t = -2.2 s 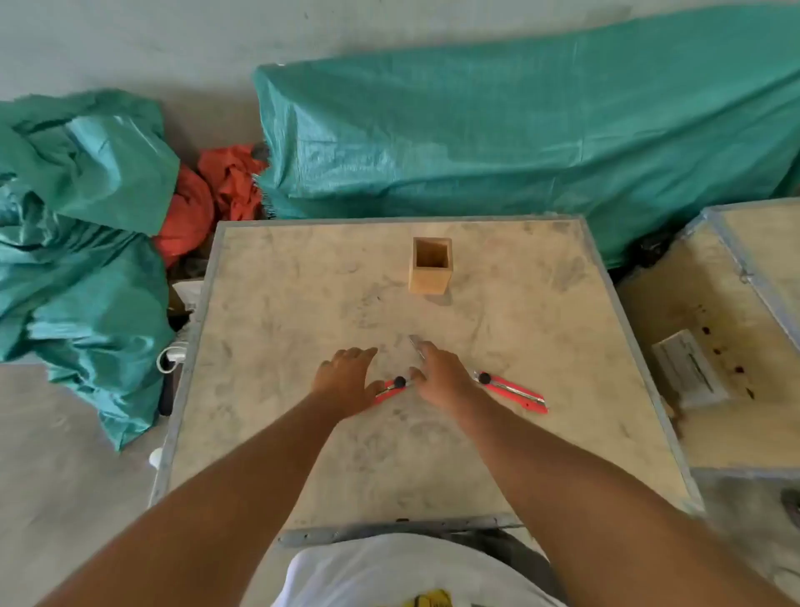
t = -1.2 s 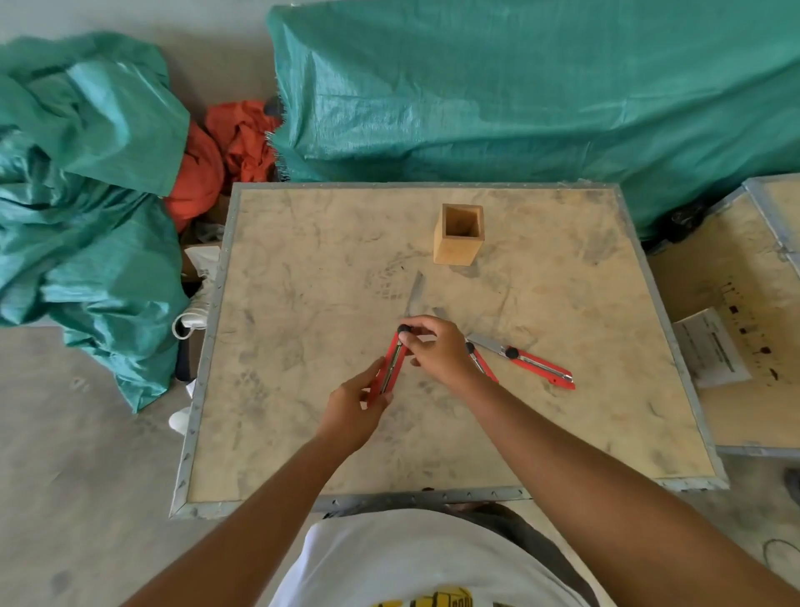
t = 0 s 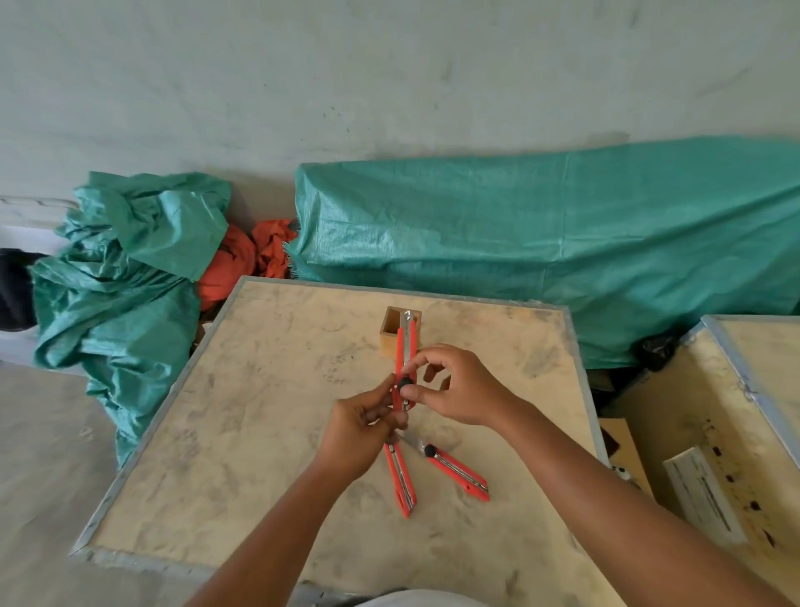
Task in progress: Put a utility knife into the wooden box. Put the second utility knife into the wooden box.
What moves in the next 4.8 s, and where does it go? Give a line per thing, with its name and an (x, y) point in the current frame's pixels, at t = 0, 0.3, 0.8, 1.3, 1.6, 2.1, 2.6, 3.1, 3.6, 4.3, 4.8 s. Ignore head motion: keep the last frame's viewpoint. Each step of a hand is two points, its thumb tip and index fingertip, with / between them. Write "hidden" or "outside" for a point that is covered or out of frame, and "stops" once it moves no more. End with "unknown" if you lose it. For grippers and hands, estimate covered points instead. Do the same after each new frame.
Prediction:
red utility knife: (406, 357) (399, 349) (405, 328) (415, 298) (411, 313) stops
red utility knife: (400, 474) (400, 474) (400, 474) (400, 474) (400, 474) (400, 474) (399, 472) (402, 471) (392, 424) (334, 368) (340, 354)
left hand: (400, 418)/(400, 377) (394, 409)/(391, 367) (387, 379)/(390, 342) (402, 331)/(393, 306) (406, 338)/(395, 309) (386, 375)/(367, 347) (414, 511)/(400, 481) (403, 514)/(399, 485) (383, 468)/(379, 434) (316, 423)/(323, 388) (315, 407)/(326, 372)
right hand: (402, 389)/(401, 373) (394, 381)/(399, 367) (405, 330)/(408, 319) (416, 299)/(414, 290) (414, 312)/(408, 305) (417, 365)/(414, 354) (400, 447)/(388, 431) (398, 446)/(392, 435) (400, 395)/(396, 387) (327, 400)/(323, 382) (322, 384)/(331, 372)

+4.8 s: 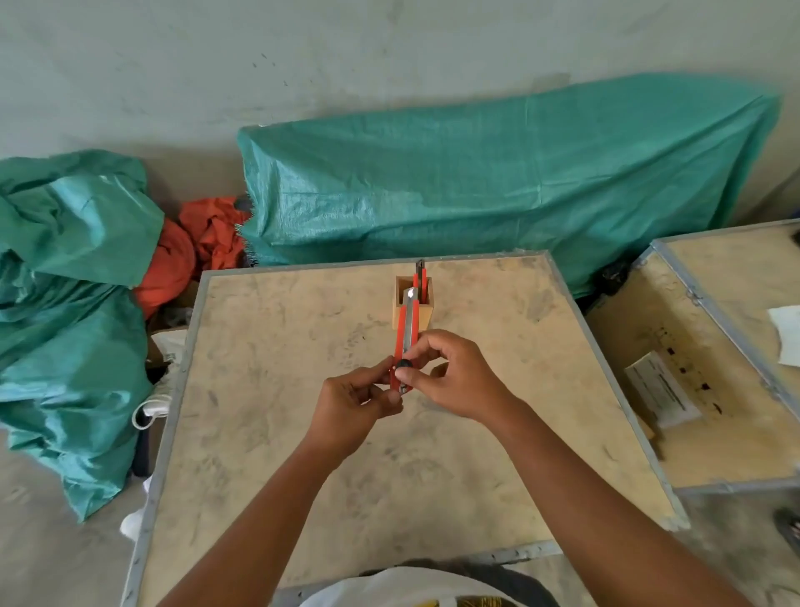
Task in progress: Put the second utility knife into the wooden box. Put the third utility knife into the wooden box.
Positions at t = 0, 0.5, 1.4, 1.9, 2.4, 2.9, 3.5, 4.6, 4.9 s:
red utility knife: (406, 338) (431, 290) (406, 276) (412, 286) stops
red utility knife: (501, 422) (501, 422) (501, 422) (501, 422) (516, 429) (504, 440) (463, 371) (461, 318) (473, 318)
left hand: (395, 398)/(396, 359) (416, 342)/(419, 309) (418, 305)/(401, 290) (419, 318)/(400, 302) (461, 418)/(457, 401) (453, 429)/(454, 401) (468, 405)/(458, 369) (470, 377)/(462, 340) (479, 371)/(469, 336)
right hand: (399, 372)/(404, 358) (431, 303)/(431, 292) (416, 286)/(406, 277) (442, 302)/(433, 293) (496, 422)/(482, 421) (485, 422)/(474, 418) (467, 345)/(464, 332) (470, 359)/(465, 339) (479, 356)/(483, 339)

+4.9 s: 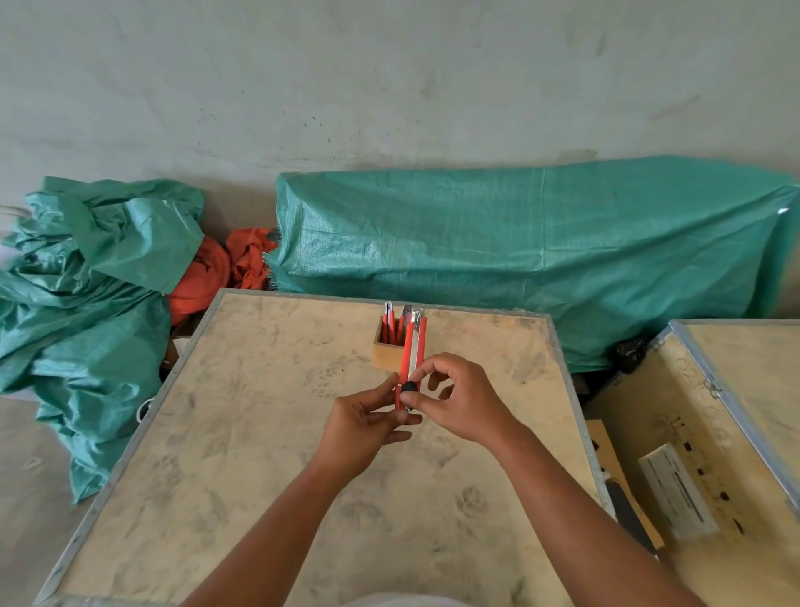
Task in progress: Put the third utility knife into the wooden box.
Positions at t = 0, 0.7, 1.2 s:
red utility knife: (411, 360) (418, 325) (409, 307)
left hand: (404, 414)/(403, 377) (401, 371)/(404, 341) (403, 342)/(376, 315)
right hand: (404, 397)/(411, 382) (421, 333)/(417, 321) (412, 319)/(410, 310)

